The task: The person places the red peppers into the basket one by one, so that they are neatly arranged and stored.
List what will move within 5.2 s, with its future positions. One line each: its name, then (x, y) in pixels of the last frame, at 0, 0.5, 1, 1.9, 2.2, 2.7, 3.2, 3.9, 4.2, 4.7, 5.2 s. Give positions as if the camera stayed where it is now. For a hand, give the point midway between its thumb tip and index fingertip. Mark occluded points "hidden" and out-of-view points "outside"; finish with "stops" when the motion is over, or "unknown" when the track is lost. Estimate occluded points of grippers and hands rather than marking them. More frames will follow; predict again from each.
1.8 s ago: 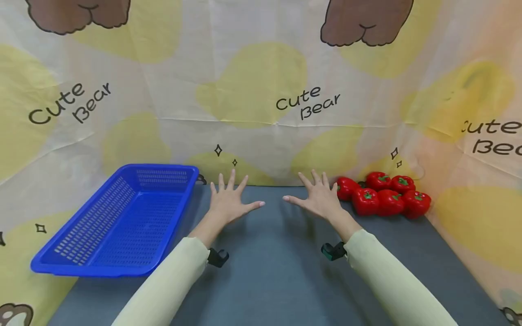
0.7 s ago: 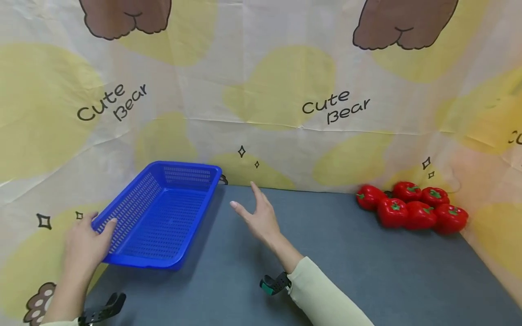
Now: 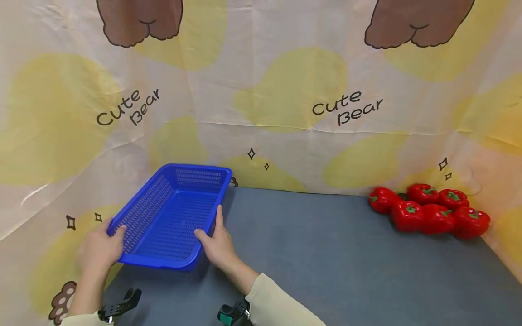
blue plastic basket: (174, 217) (181, 216) (193, 217) (211, 216) (216, 213) (234, 214) (241, 221) (254, 225) (260, 225) (273, 220) (283, 218)
left hand: (108, 221) (116, 219) (131, 219) (155, 214) (167, 210) (189, 204) (199, 198) (203, 204) (207, 208) (229, 220) (235, 221)
right hand: (205, 217) (214, 217) (226, 219) (248, 219) (258, 215) (278, 213) (286, 217) (303, 217) (321, 212) (336, 210) (344, 207)

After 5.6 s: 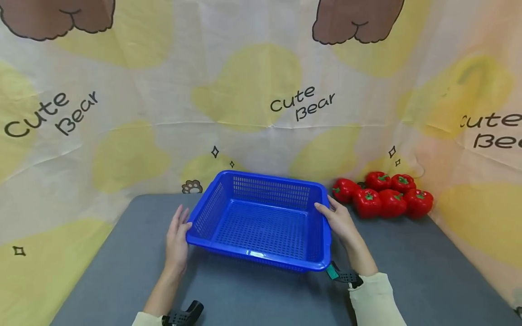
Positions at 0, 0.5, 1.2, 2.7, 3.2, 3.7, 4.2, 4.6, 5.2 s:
blue plastic basket: (263, 221) (267, 217) (271, 212) (287, 211) stops
left hand: (181, 214) (192, 216) (210, 202) (225, 199) stops
right hand: (318, 199) (323, 199) (330, 203) (349, 198) (367, 186) (361, 190) (364, 193) stops

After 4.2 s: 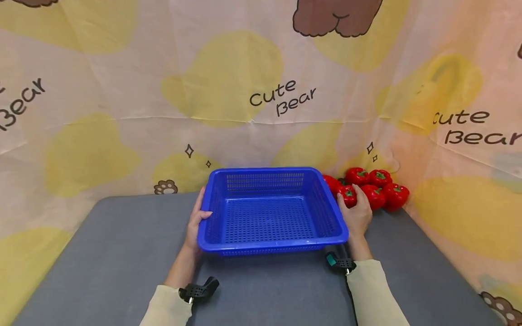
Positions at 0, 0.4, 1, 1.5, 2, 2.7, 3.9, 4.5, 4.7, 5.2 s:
red bell pepper: (347, 197) (347, 197) (349, 197) (353, 191) (359, 181) (344, 175) (281, 196) (263, 190) (256, 181) (239, 182)
right hand: (345, 190) (345, 192) (346, 192) (352, 186) (359, 174) (344, 167) (275, 200) (259, 187) (250, 177) (234, 181)

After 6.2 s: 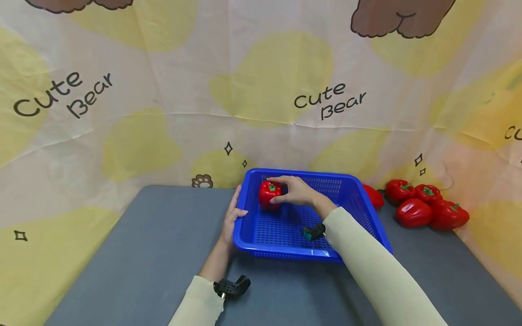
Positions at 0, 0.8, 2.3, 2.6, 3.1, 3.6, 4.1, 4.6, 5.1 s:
red bell pepper: (372, 197) (372, 197) (372, 197) (372, 197) (376, 197) (372, 192) (374, 195) (382, 200) (384, 188)
right hand: (265, 191) (265, 191) (350, 164) (361, 167) (357, 176) (357, 189) (363, 193) (373, 194) (379, 179)

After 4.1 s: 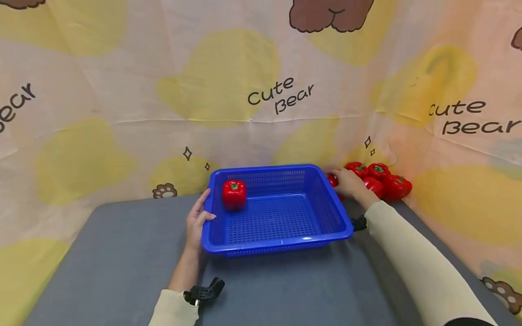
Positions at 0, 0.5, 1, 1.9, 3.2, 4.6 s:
red bell pepper: (333, 181) (340, 184) (339, 172) (283, 157) (255, 183) (255, 192)
right hand: (324, 181) (332, 180) (335, 165) (279, 154) (251, 180) (252, 183)

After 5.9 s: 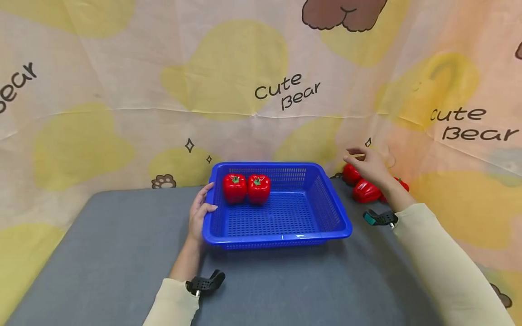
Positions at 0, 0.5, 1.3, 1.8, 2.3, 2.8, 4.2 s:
red bell pepper: (367, 191) (367, 191) (362, 191) (358, 191) (357, 192) (355, 192) (300, 151)
right hand: (343, 153) (373, 168) (366, 183) (356, 185) (358, 183) (354, 187) (296, 144)

